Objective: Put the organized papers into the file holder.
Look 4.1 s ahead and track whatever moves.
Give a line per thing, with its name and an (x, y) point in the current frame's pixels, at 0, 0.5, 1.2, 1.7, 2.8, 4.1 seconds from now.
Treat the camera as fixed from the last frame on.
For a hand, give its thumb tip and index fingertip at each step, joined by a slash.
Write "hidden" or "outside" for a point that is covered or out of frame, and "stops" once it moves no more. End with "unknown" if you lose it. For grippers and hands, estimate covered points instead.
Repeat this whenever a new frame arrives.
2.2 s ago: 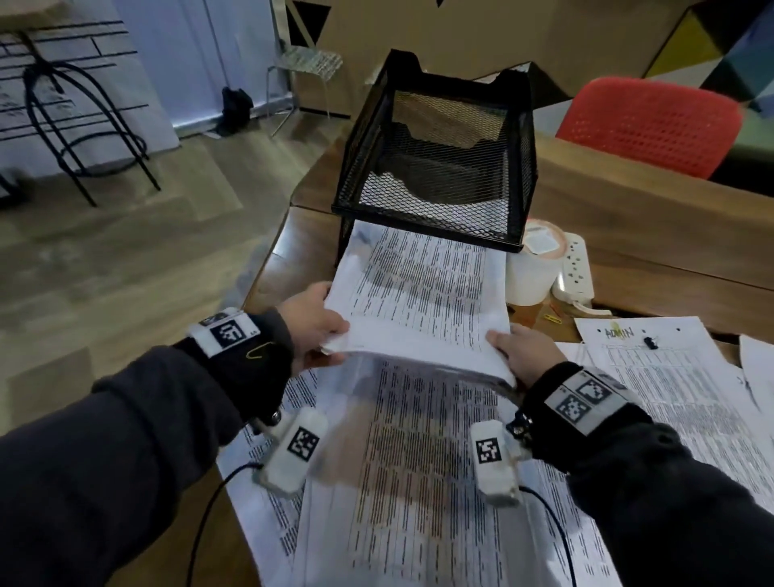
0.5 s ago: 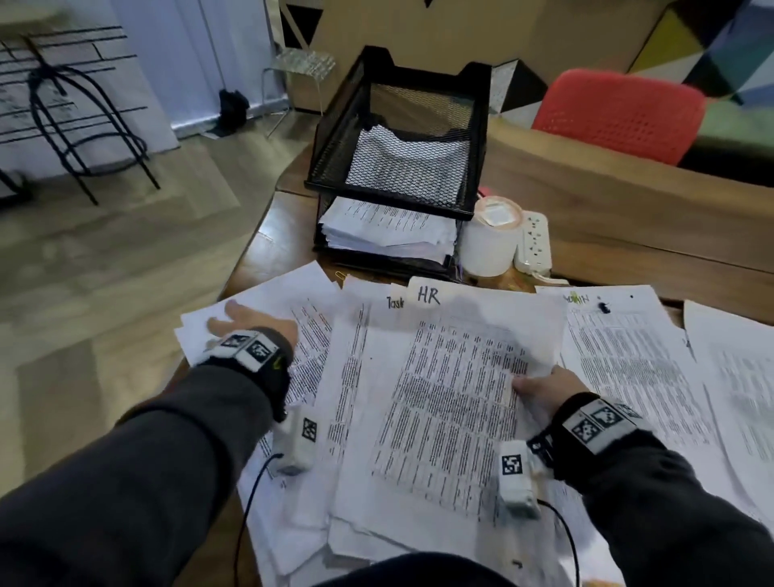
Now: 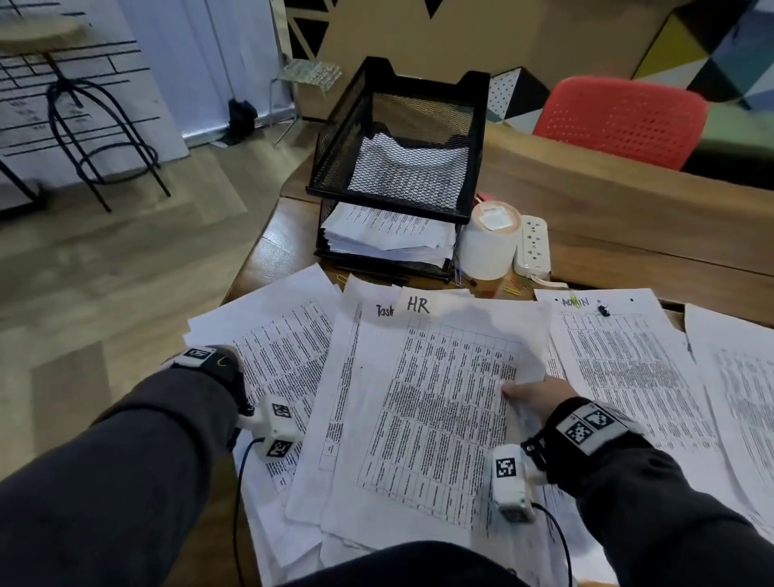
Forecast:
loose pile of printed papers with HR sheet: (405, 424) (409, 423) (418, 413) (416, 409) (538, 263) (357, 364)
right hand: (497, 391)/(514, 397) (498, 386)/(519, 392) (491, 391)/(509, 399) (476, 364)/(482, 372) (551, 355)/(586, 336) (487, 350)/(530, 334)

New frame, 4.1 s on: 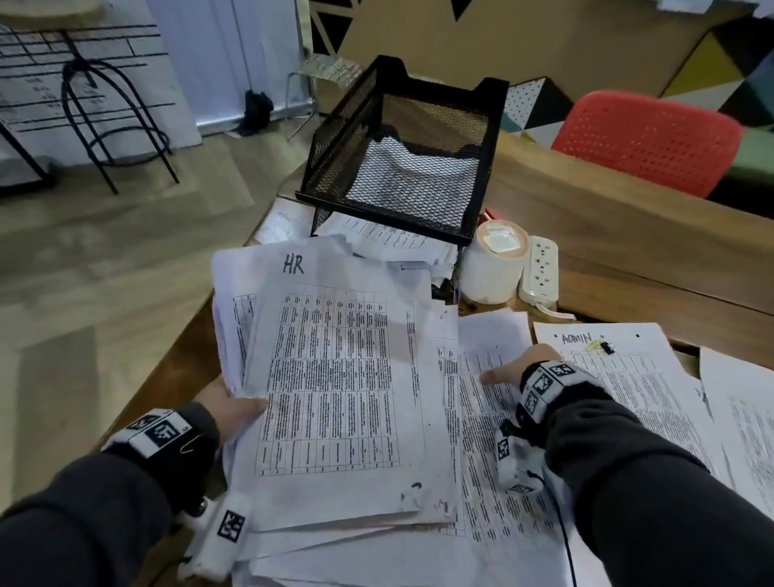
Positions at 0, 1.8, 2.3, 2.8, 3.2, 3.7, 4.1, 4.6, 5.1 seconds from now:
loose pile of printed papers with HR sheet: (336, 387) (353, 437) (397, 471) (385, 447) (399, 452) (397, 465) (400, 459) (398, 480) (407, 470)
left hand: (265, 405)/(253, 387) (289, 413)/(289, 404) (326, 401)/(305, 388) (295, 415)/(292, 405) (283, 431)/(291, 429) (296, 428)/(299, 421) (313, 428)/(300, 415) (309, 415)/(299, 415) (337, 400)/(290, 404)
right hand: (480, 382)/(529, 367) (710, 315)/(721, 320) (534, 427)/(554, 421) (490, 440)/(508, 431) (527, 441)/(519, 430) (570, 428)/(552, 414) (690, 286)/(684, 258) (655, 318)/(649, 324) (523, 375)/(541, 322)

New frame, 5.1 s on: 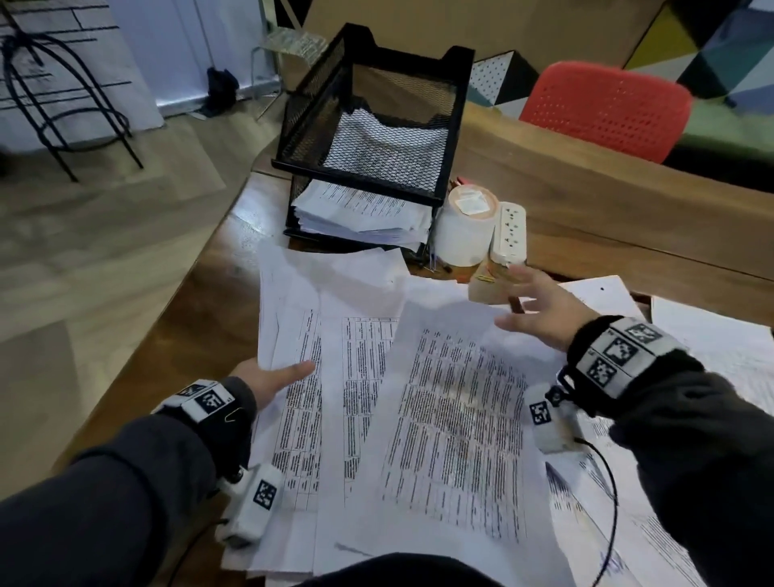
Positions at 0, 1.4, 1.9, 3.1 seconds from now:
loose pile of printed papers with HR sheet: (393, 418) (455, 289) (481, 258) (427, 429)
left hand: (324, 356)/(279, 367) (381, 303)/(354, 269) (408, 277)/(383, 244) (347, 399)/(326, 394)
right hand: (494, 322)/(510, 275) (521, 273)/(542, 275) (543, 291)/(565, 286) (514, 379)/(524, 377)

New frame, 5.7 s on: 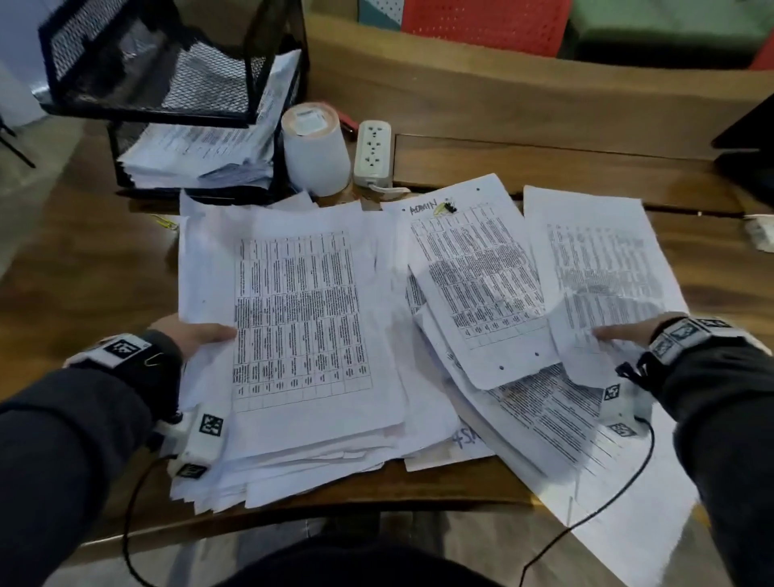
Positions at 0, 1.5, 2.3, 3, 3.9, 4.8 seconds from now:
loose pile of printed papers with HR sheet: (302, 333) (286, 340) (268, 359) (289, 371) (291, 341) (294, 333)
printed sheets marked ADMIN: (550, 303) (553, 139) (395, 162) (384, 235) (301, 316) (294, 315)
printed sheet marked Receptionist: (447, 445) (447, 445) (447, 445) (447, 445) (447, 445) (540, 78)
left hand: (235, 330)/(213, 329) (214, 339)/(200, 334) (200, 292)/(196, 315) (205, 310)/(200, 319) (220, 339)/(207, 328) (208, 336)/(195, 331)
right hand: (587, 328)/(639, 331) (644, 181)/(665, 196) (414, 235)/(426, 243) (395, 315)/(405, 328) (398, 295)/(425, 301) (560, 136)/(574, 153)

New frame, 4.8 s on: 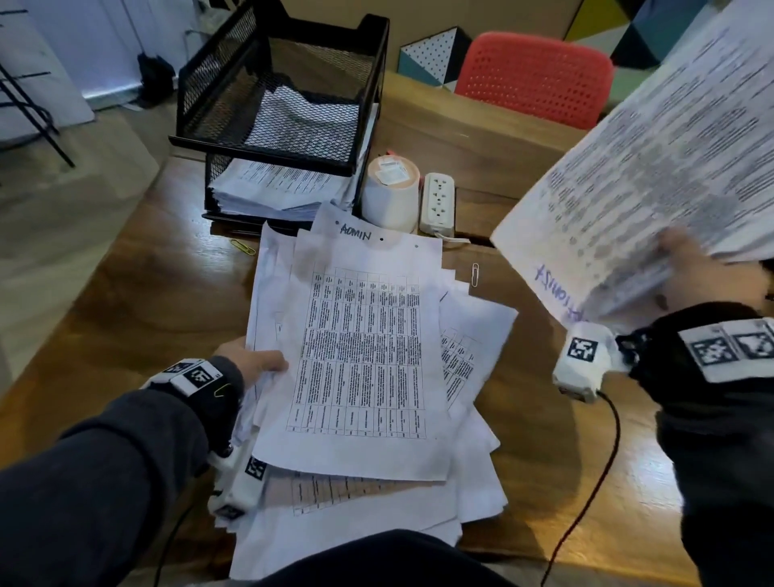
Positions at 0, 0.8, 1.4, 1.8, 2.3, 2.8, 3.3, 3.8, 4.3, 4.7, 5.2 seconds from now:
loose pile of printed papers with HR sheet: (363, 369) (378, 343) (439, 203) (447, 184) (459, 186) (457, 261) (459, 253) (501, 103) (436, 217) (428, 195) (416, 189)
printed sheet marked Receptionist: (653, 182) (376, 329) (473, 164) hidden (586, 207) hidden hidden hidden (514, 208) (442, 194) (442, 173)
left hand: (284, 364)/(271, 358) (333, 364)/(299, 347) (340, 258)/(330, 250) (385, 227)/(362, 207) (368, 194)/(376, 192) (345, 203)/(353, 170) (369, 183)/(352, 169) (368, 202)/(376, 193) (329, 219)/(335, 220) (333, 200)/(337, 196) (345, 194)/(331, 180)
right hand: (657, 228)/(668, 243) (419, 375)/(485, 343) (492, 279)/(502, 271) (490, 263)/(522, 242) (521, 226)/(554, 214) (548, 221)/(579, 193) (553, 234)/(576, 213) (549, 203)/(589, 161) (575, 237)/(597, 196) (633, 220)/(656, 175) (662, 151)/(670, 122)

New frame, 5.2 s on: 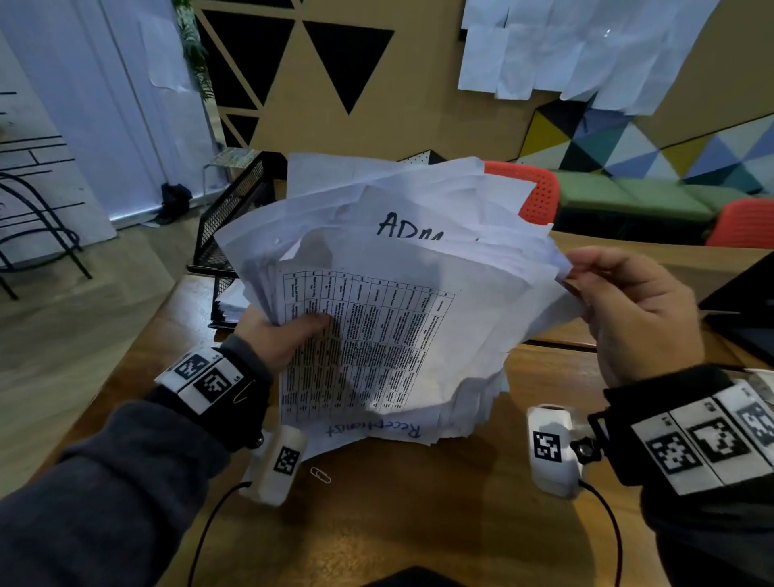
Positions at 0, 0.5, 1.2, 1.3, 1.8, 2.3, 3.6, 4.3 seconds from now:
loose pile of printed papers with HR sheet: (387, 309) (403, 311) (398, 314) (398, 313) (404, 318) (396, 296) (446, 329) (470, 333)
printed sheet marked Receptionist: (375, 339) (385, 341) (373, 350) (373, 349) (373, 354) (383, 340) (424, 404) (450, 363)
left hand: (331, 312)/(320, 301) (354, 330)/(348, 299) (328, 317)/(325, 300) (333, 320)/(324, 302) (346, 328)/(341, 301) (335, 289)/(330, 283) (387, 307)/(390, 277) (391, 307)/(386, 269)
right hand: (568, 274)/(562, 260) (546, 259)/(561, 251) (604, 271)/(605, 272) (600, 270)/(580, 272) (563, 222)/(565, 219) (551, 329)/(628, 221) (488, 333)/(511, 316) (548, 333)/(551, 316)

